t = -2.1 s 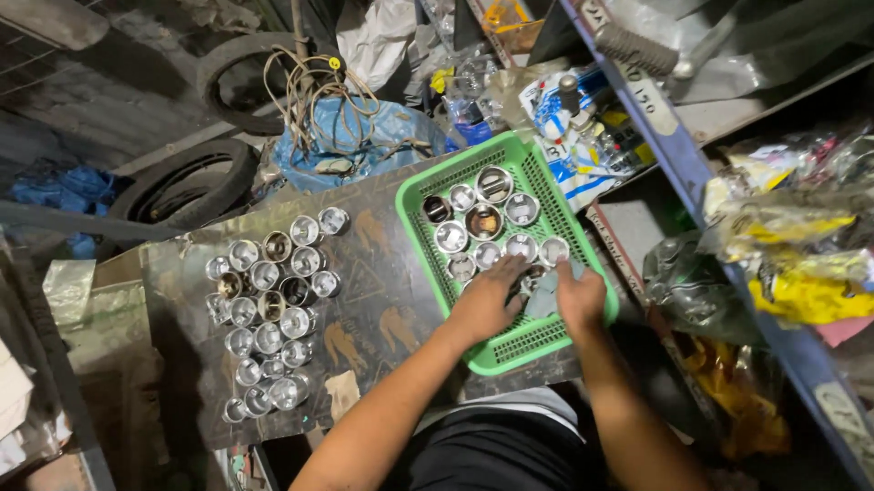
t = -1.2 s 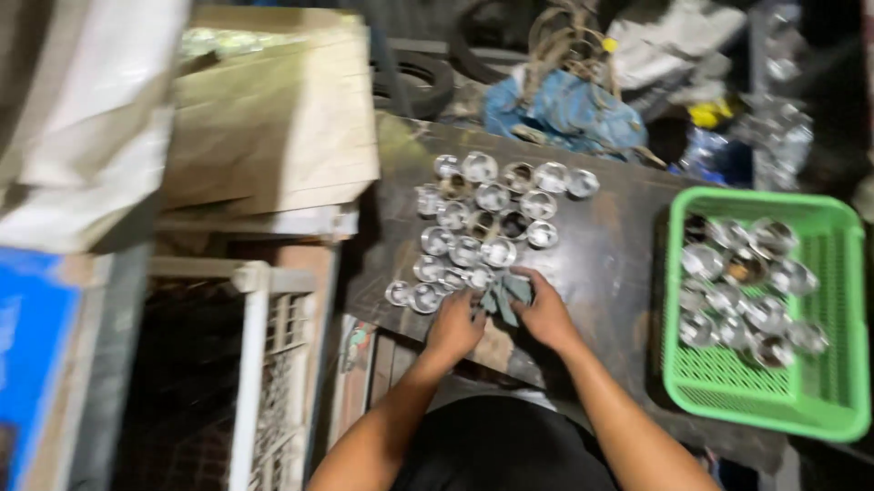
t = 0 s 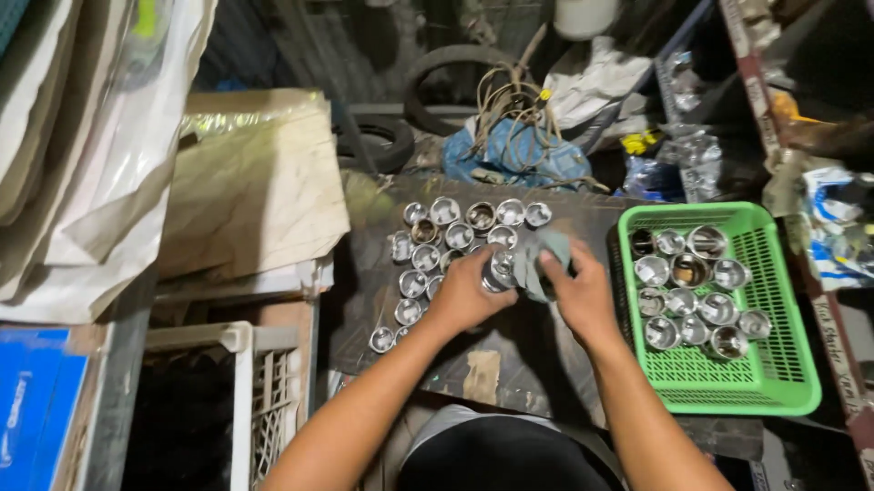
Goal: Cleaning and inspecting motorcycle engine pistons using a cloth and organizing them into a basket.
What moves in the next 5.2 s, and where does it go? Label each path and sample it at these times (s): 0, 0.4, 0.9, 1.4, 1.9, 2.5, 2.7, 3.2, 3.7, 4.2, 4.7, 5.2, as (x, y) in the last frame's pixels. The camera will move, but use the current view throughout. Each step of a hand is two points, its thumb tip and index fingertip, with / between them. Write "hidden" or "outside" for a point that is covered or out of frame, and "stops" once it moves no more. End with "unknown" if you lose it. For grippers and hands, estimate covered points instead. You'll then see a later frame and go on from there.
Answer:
grey-green cloth: (541, 262) (533, 259) (524, 247) (534, 265) (531, 254) (536, 235) (540, 242) (544, 242) (538, 257) (562, 246) (563, 246) (555, 256)
silver metal piston: (500, 270) (508, 267) (499, 257) (508, 266) (510, 263) (514, 260) (516, 263) (523, 267) (519, 252) (519, 240) (522, 244) (525, 248)
left hand: (514, 302)/(505, 257) (517, 300)/(520, 242) (517, 293)/(509, 230) (521, 296)/(518, 241) (510, 290)/(516, 235) (491, 274)/(501, 239) (489, 281)/(505, 241) (506, 272)/(515, 253) (525, 262)/(524, 254) (523, 258)/(516, 218) (519, 280)/(502, 225) (531, 259)/(518, 226)
right hand: (542, 257)/(546, 242) (535, 280)/(525, 269) (501, 285)/(523, 282) (495, 310)/(534, 276) (494, 287)/(495, 262) (498, 283)/(495, 264) (492, 289)/(499, 272) (499, 289)/(501, 270) (511, 277)/(516, 290) (504, 284)/(522, 264) (511, 279)/(537, 272) (498, 287)/(531, 281)

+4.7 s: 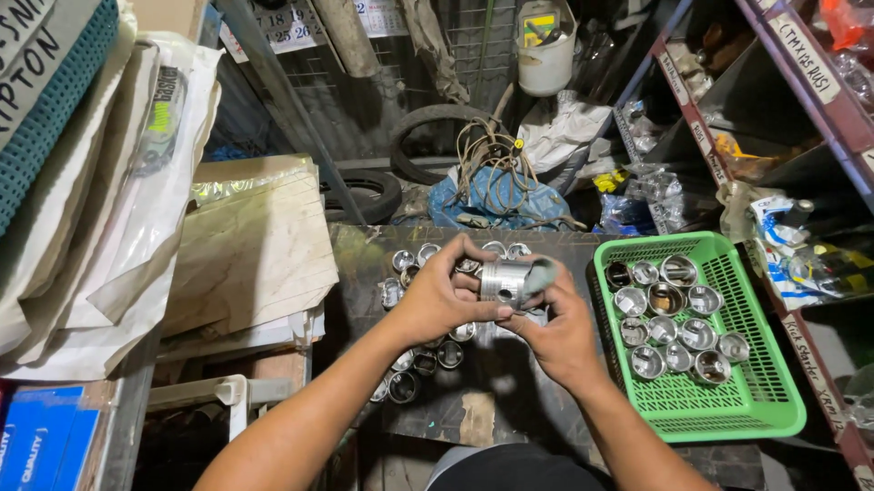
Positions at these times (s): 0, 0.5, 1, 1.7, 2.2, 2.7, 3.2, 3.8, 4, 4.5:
grey-green cloth: (539, 282) (534, 292) (526, 284) (531, 294) (533, 287) (526, 298) (540, 301) (514, 344) (505, 354) (503, 363)
silver metal piston: (504, 282) (506, 286) (501, 276) (497, 284) (502, 276) (499, 275) (502, 278) (502, 295) (499, 294) (500, 301)
left hand: (502, 316)/(483, 266) (511, 295)/(497, 266) (509, 295)/(492, 280) (499, 291)/(494, 254) (509, 301)/(504, 251) (500, 288)/(493, 253) (508, 312)/(499, 247) (504, 327)/(512, 269) (503, 326)/(508, 270) (503, 331)/(514, 280)
right hand: (494, 316)/(519, 308) (484, 324)/(514, 317) (493, 307)/(504, 311) (490, 324)/(521, 318) (501, 311)/(514, 304) (493, 310)/(499, 295) (558, 271)/(547, 265) (524, 300)/(513, 305) (521, 298)/(498, 307) (524, 303)/(506, 311)

